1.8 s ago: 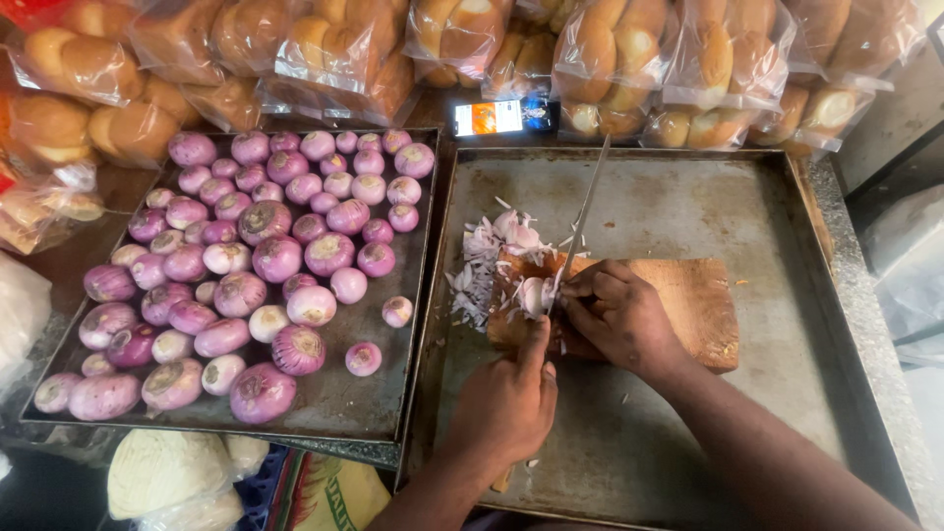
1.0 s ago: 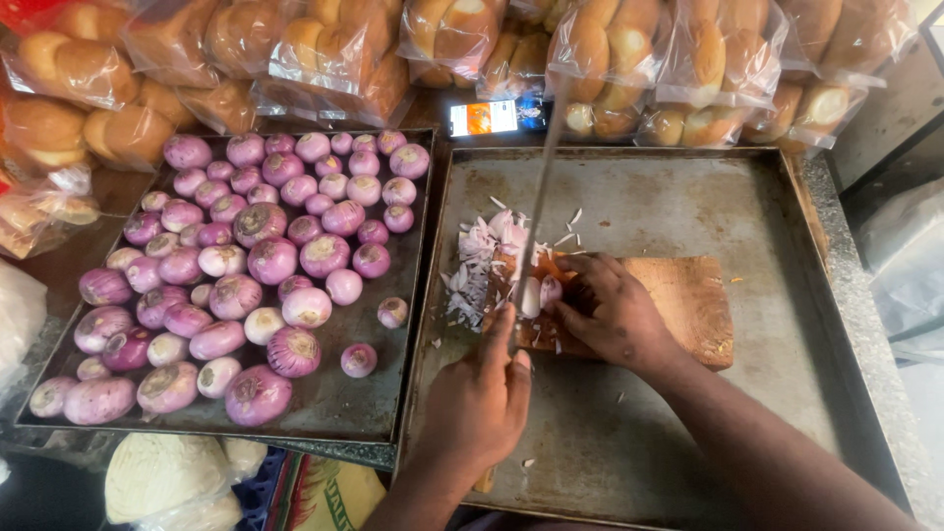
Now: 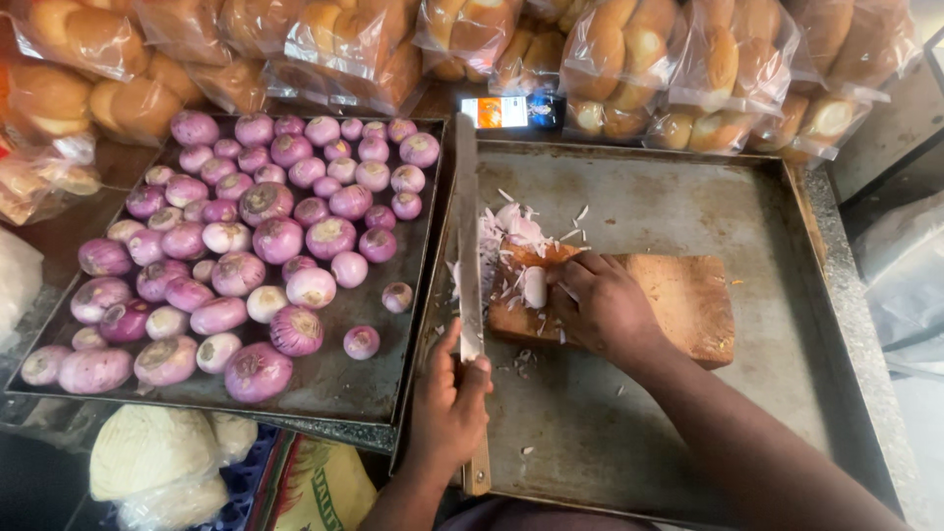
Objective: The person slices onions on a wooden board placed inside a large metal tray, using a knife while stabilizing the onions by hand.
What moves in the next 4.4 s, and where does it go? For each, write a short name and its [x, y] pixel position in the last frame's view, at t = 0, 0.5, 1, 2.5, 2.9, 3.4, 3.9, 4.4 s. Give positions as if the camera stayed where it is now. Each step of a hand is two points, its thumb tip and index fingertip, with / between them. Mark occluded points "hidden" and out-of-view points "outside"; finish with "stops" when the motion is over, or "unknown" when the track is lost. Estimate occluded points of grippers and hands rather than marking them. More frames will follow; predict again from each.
long knife with wooden handle: [470, 295] [462, 291] [465, 289] [491, 293] [503, 291] [536, 300] stops
peeled onion half: [534, 286] [534, 286] [534, 286] [550, 303] stops
left hand: [482, 365]/[461, 325] [479, 366]/[454, 324] [478, 368]/[455, 322] [499, 367]/[477, 325] [509, 364]/[490, 323] [528, 377]/[522, 322] [530, 383]/[526, 316] [532, 370]/[527, 307]
right hand: [554, 299]/[554, 275] [620, 283]/[622, 257] [549, 309]/[540, 247] [555, 328]/[555, 293] [555, 325]/[554, 298] [561, 325]/[556, 303] stops

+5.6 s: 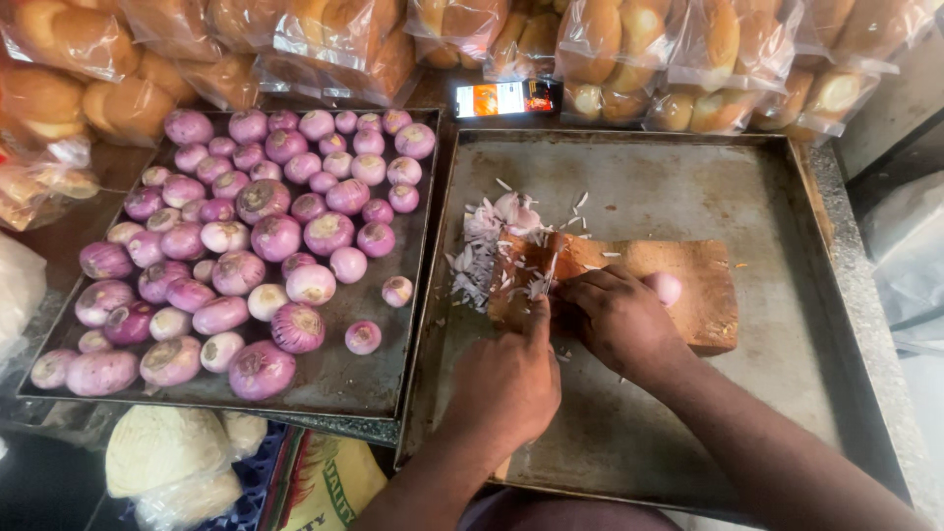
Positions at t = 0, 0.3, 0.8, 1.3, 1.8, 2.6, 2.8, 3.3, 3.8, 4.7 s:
long knife with wooden handle: [544, 288] [544, 284] [546, 282] [550, 278] [555, 278] [552, 275] [573, 294] [525, 288] [536, 288] [542, 286]
peeled onion half: [664, 288] [664, 288] [664, 288] [664, 288] [664, 288] [660, 294] [659, 296] [553, 282] stops
left hand: [545, 357]/[537, 299] [543, 358]/[536, 298] [547, 350]/[537, 292] [549, 345]/[539, 288] [556, 344]/[546, 281] [550, 337]/[542, 279] [565, 370]/[559, 311] [526, 349]/[514, 298] [531, 363]/[524, 304] [541, 358]/[533, 298]
right hand: [568, 322]/[560, 293] [573, 325]/[562, 294] [570, 326]/[565, 293] [581, 318]/[566, 285] [583, 313]/[568, 283] [610, 282]/[617, 267] [646, 314]/[638, 276] [558, 297]/[552, 267] [567, 287]/[566, 269] [566, 288]/[570, 271]

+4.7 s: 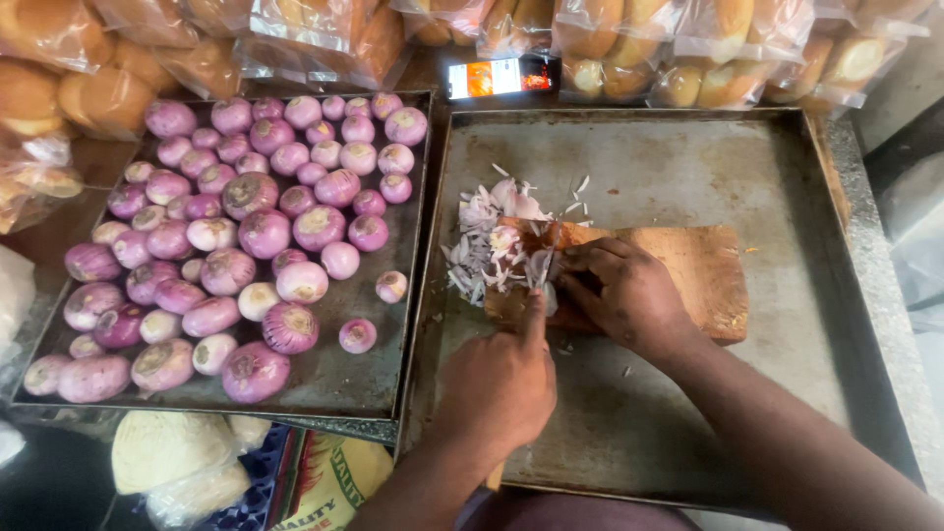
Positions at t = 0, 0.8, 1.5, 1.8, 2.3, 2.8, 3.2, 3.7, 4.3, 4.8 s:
long knife with wooden handle: [541, 280] [551, 278] [554, 278] [554, 273] [559, 272] [561, 269] [562, 270] [562, 272] [560, 280] [526, 271]
left hand: [541, 356]/[532, 292] [545, 356]/[538, 294] [550, 351]/[543, 287] [549, 347]/[542, 286] [553, 348]/[543, 282] [551, 347]/[541, 283] [557, 348]/[547, 283] [560, 348]/[551, 280] [557, 349]/[548, 293] [525, 348]/[508, 292]
right hand: [566, 281]/[570, 262] [575, 279]/[577, 263] [576, 280]/[579, 266] [575, 281]/[579, 266] [577, 281]/[578, 266] [596, 289]/[582, 268] [588, 288]/[581, 268] [585, 282]/[587, 269] [581, 289]/[585, 275] [579, 281]/[553, 257]

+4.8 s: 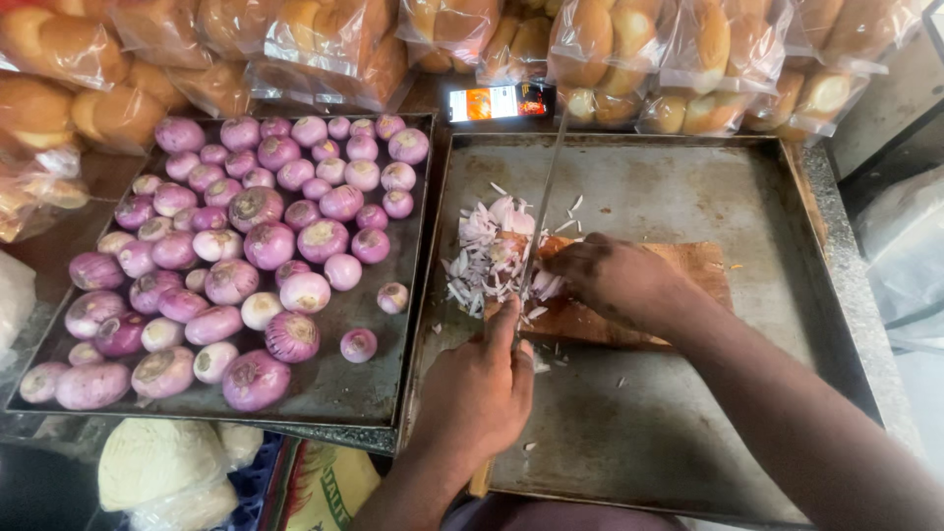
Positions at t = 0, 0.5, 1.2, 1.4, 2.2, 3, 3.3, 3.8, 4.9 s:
long knife with wooden handle: [527, 276] [520, 287] [537, 295] [537, 287] [549, 285] [457, 254] [449, 250] [442, 254] [413, 262]
pile of sliced onion: [490, 254] [490, 254] [490, 254] [490, 254] [490, 254] [495, 246] [490, 241] [492, 239] [473, 237]
left hand: [525, 349]/[509, 296] [519, 355]/[505, 303] [533, 368]/[524, 309] [537, 353]/[526, 302] [549, 349]/[537, 295] [468, 337]/[447, 301] [462, 337]/[438, 300] [460, 333]/[437, 298] [443, 333]/[429, 321]
right hand: [576, 289]/[551, 266] [570, 304]/[541, 257] [572, 293]/[565, 271] [573, 293]/[567, 274] [574, 294]/[570, 275] [538, 277]/[528, 258] [532, 242]/[531, 231] [512, 296]/[511, 253] [496, 274]/[495, 255]

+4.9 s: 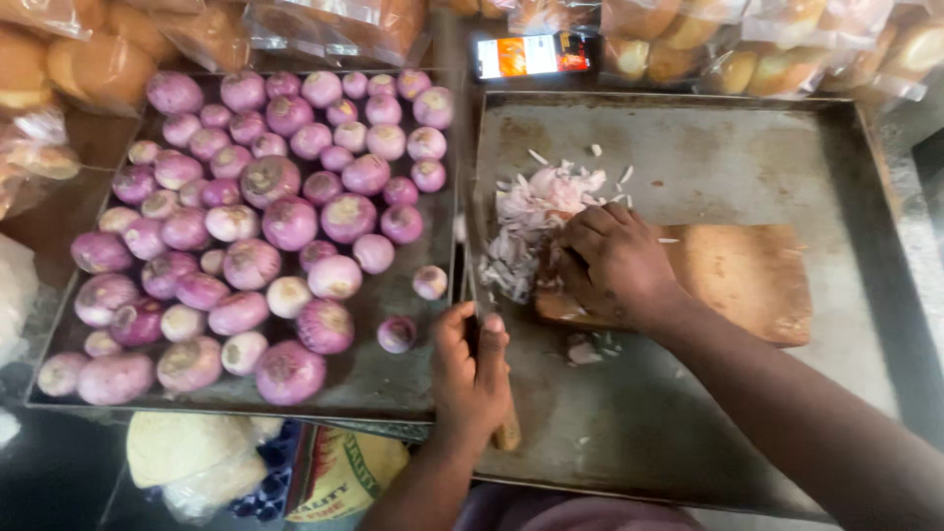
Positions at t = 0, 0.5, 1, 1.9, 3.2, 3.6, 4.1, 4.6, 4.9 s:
long knife with wooden handle: [469, 243] [270, 285] [266, 261] [320, 266] [564, 292] [570, 289] [576, 269] [580, 261] [580, 260]
whole peeled purple onion: [348, 217] [348, 217] [347, 208] [467, 248] [608, 282] [614, 272] [615, 261] stops
pile of sliced onion: [534, 221] [552, 215] stops
left hand: [497, 322]/[481, 307] [334, 366]/[316, 349] [331, 365]/[315, 343] [373, 369]/[344, 332] [556, 376]/[545, 313] [560, 378]/[550, 309] [569, 359]/[557, 287] [569, 349]/[560, 283] [570, 344]/[562, 281]
right hand: [555, 263]/[555, 242] [401, 285]/[408, 262] [360, 239]/[345, 193] [467, 266]/[484, 212] [595, 313]/[618, 249] [607, 301]/[626, 242] [613, 288]/[619, 247] stops

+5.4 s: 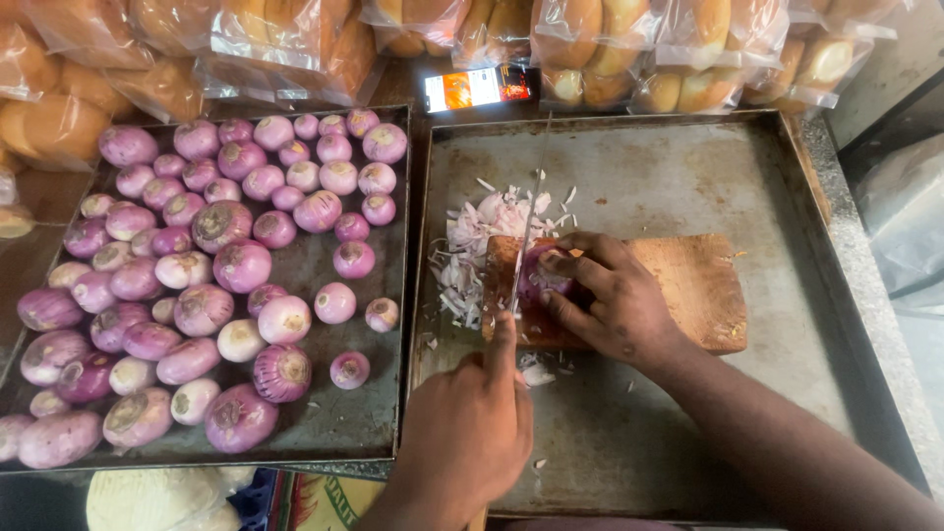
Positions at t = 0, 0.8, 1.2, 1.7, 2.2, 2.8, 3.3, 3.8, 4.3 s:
long knife with wooden handle: [515, 295] [519, 272] [509, 278] [517, 285] [523, 288] [520, 296] [523, 290] [523, 292] [521, 279]
left hand: [518, 386]/[503, 307] [529, 345]/[507, 284] [517, 353]/[494, 292] [523, 362]/[504, 300] [528, 369]/[509, 304] [527, 382]/[506, 316] [534, 371]/[513, 306] [530, 376]/[511, 311] [530, 359]/[509, 301]

